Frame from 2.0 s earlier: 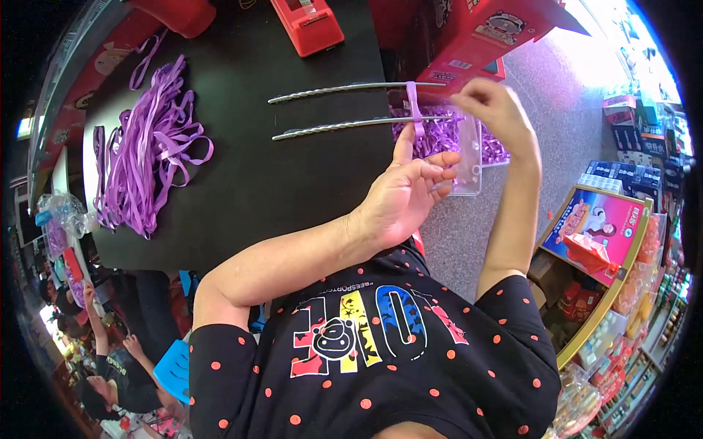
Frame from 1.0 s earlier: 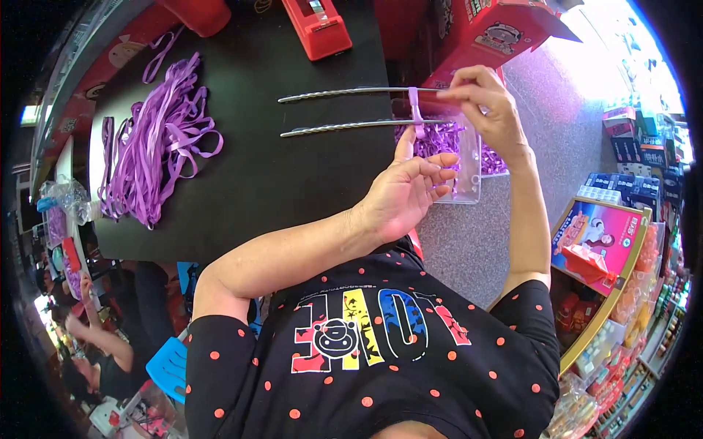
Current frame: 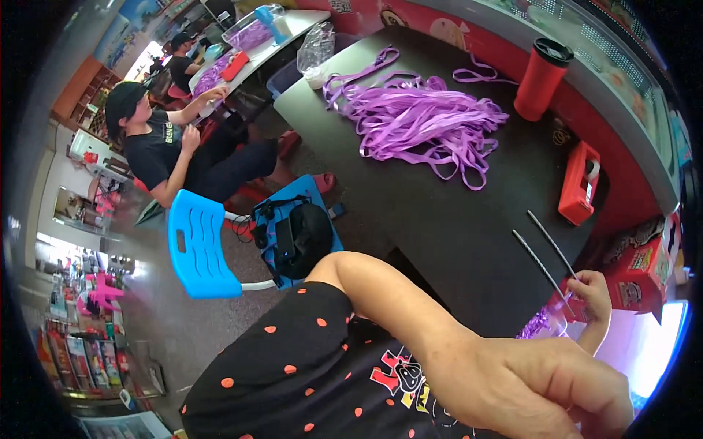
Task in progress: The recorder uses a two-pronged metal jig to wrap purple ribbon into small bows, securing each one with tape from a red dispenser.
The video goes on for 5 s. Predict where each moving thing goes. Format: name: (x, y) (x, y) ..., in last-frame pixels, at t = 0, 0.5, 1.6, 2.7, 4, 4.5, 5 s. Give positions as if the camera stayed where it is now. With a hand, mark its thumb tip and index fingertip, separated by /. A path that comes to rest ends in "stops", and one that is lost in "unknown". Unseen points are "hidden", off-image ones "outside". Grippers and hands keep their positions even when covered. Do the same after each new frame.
purple ribbon strip: hidden hidden (461, 174) (530, 288) (572, 359) (573, 278) (567, 274)
left hand: (558, 433)/outside (556, 350)/(564, 361) (459, 165)/(460, 160) (529, 287)/(535, 280) (589, 352)/(581, 347) (587, 269)/(587, 257) (579, 263)/(581, 254)
right hand: (571, 282)/(569, 284) (568, 287)/(570, 275) (529, 355)/(529, 348) (537, 320)/(528, 305) (573, 364)/(570, 356) (571, 308)/(567, 298) (562, 286)/(556, 279)

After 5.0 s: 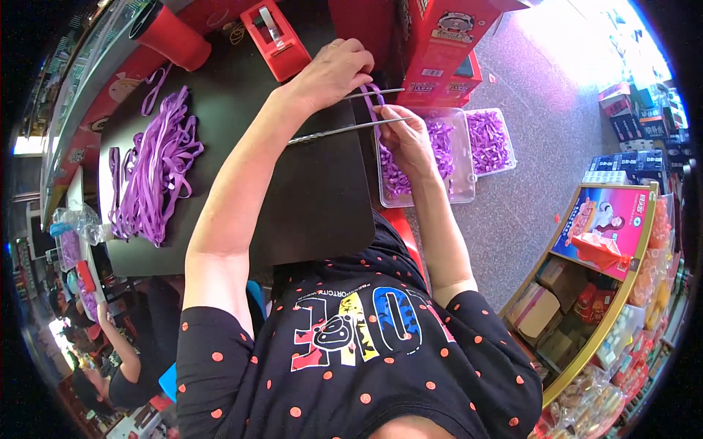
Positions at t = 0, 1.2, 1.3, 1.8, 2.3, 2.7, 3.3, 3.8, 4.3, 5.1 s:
purple ribbon strip: (376, 97) (379, 111) (381, 115) (392, 127) (382, 129) (382, 117) (388, 122) (389, 121) (395, 129) (384, 115)
left hand: (372, 76)/(367, 68) (374, 91)/(369, 87) (374, 92)/(369, 88) (373, 93)/(367, 88) (373, 92)/(369, 87) (367, 93)/(365, 90) (361, 96)/(361, 91) (361, 95)/(359, 92) (360, 95)/(357, 92) (365, 100)/(364, 95)
right hand: (385, 110)/(375, 111) (386, 109)/(383, 98) (388, 119)/(386, 107) (393, 155)/(393, 153) (388, 162)/(392, 162) (469, 106)/(466, 106) (446, 44)/(466, 51) (466, 51)/(469, 51) (463, 48)/(460, 52) (465, 169)/(466, 163)

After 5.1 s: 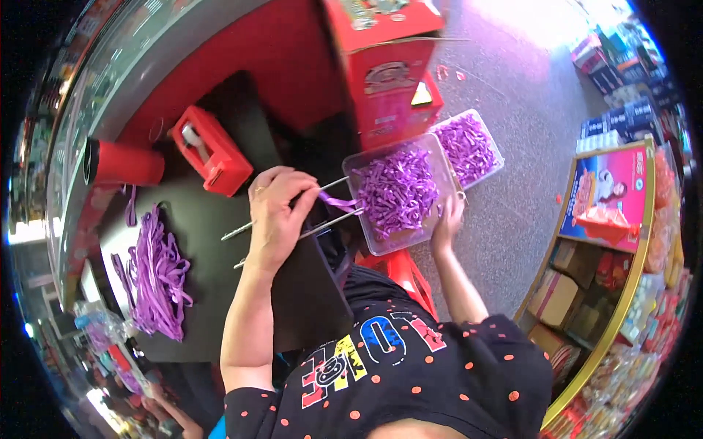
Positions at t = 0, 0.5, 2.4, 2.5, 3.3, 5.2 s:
purple ribbon strip: (337, 202) hidden (337, 180) (337, 180) (351, 192) (348, 204)
left hand: (314, 191)/(312, 187) (323, 195)/(317, 190) (325, 176)/(322, 169) (325, 176)/(322, 170) (323, 174)/(318, 167) (321, 165)/(316, 155)
right hand: (447, 201)/(448, 192) (398, 275)/(410, 273) (339, 179)/(332, 169) (338, 180)/(332, 170) (371, 221)/(371, 215) (373, 258)/(372, 252)

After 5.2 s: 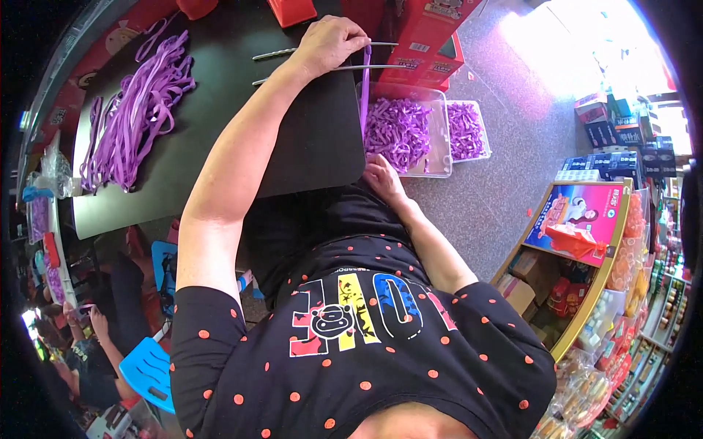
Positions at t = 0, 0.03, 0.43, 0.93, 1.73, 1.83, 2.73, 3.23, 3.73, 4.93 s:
purple ribbon strip: (365, 97) (363, 96) (375, 131) (377, 133) (372, 11) (370, 21) (373, 78) (378, 83) (376, 53) (369, 57)
left hand: (367, 39)/(362, 36) (366, 40)/(362, 37) (367, 37)/(360, 33) (368, 37)/(363, 35) (359, 54)/(365, 47) (357, 55)/(363, 47) (354, 50)/(360, 45) (358, 48)/(365, 42) (357, 49)/(365, 42) (389, 89)/(399, 99)
right hand: (362, 172)/(363, 166) (363, 178)/(364, 172) (380, 227)/(381, 220) (390, 233)/(389, 208) outside outside (385, 134)/(385, 118) (433, 136)/(420, 109) (456, 11)/outside (397, 69)/(391, 65)

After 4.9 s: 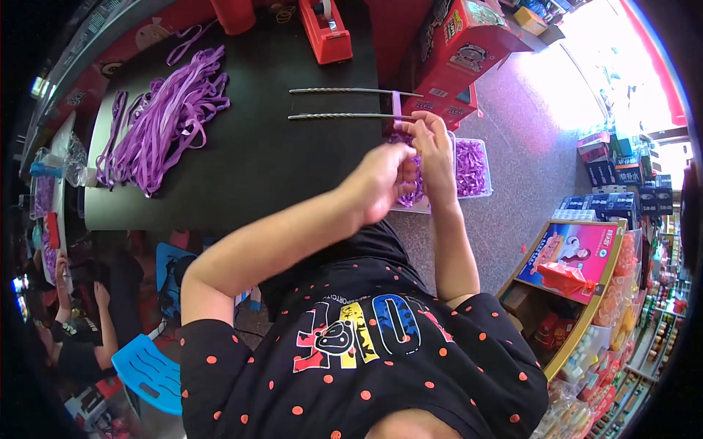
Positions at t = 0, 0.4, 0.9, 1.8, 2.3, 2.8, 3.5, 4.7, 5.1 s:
piece of clear tape: hidden hidden hidden hidden (343, 26) (349, 42) (415, 128) (405, 105) (400, 106)
left hand: (413, 142)/(419, 151) (379, 102)/(415, 117) (374, 106)/(405, 116) (384, 101)/(410, 116) (385, 101)/(419, 113) (382, 103)/(414, 114) (416, 126)/(414, 118) (419, 131)/(411, 117) (418, 132)/(411, 117)
right hand: (420, 121)/(414, 115) (428, 115)/(416, 111) (424, 54)/(415, 48) (346, 10)/(349, 16) (351, 38)/(354, 42) (351, 47)/(356, 53) (424, 132)/(420, 127) (411, 102)/(411, 103) (397, 103)/(404, 105)

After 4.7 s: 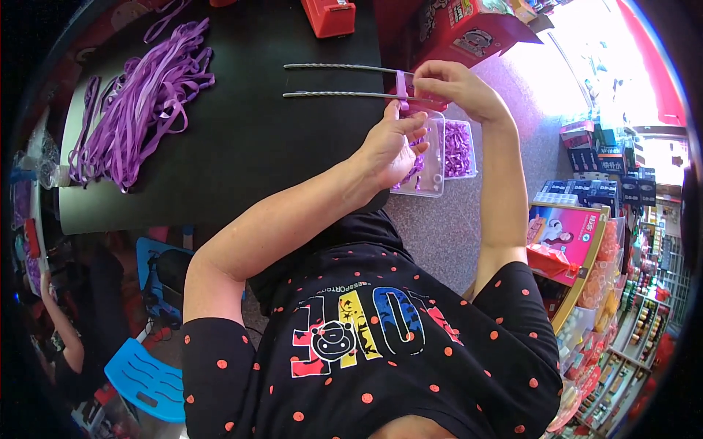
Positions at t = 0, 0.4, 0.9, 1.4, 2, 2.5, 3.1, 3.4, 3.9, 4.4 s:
left hand: (425, 114)/(413, 98) (424, 115)/(413, 99) (426, 121)/(413, 98) (423, 126)/(405, 101) (424, 132)/(415, 104) (421, 141)/(414, 100) (417, 129)/(414, 99) stops
right hand: (417, 83)/(415, 84) (400, 83)/(406, 86) (416, 86)/(413, 92) (403, 91)/(382, 83) (407, 86)/(405, 90) (426, 83)/(416, 90) (401, 91)/(389, 91) (394, 89)/(380, 91) (425, 82)/(419, 77) (431, 99)/(406, 89)

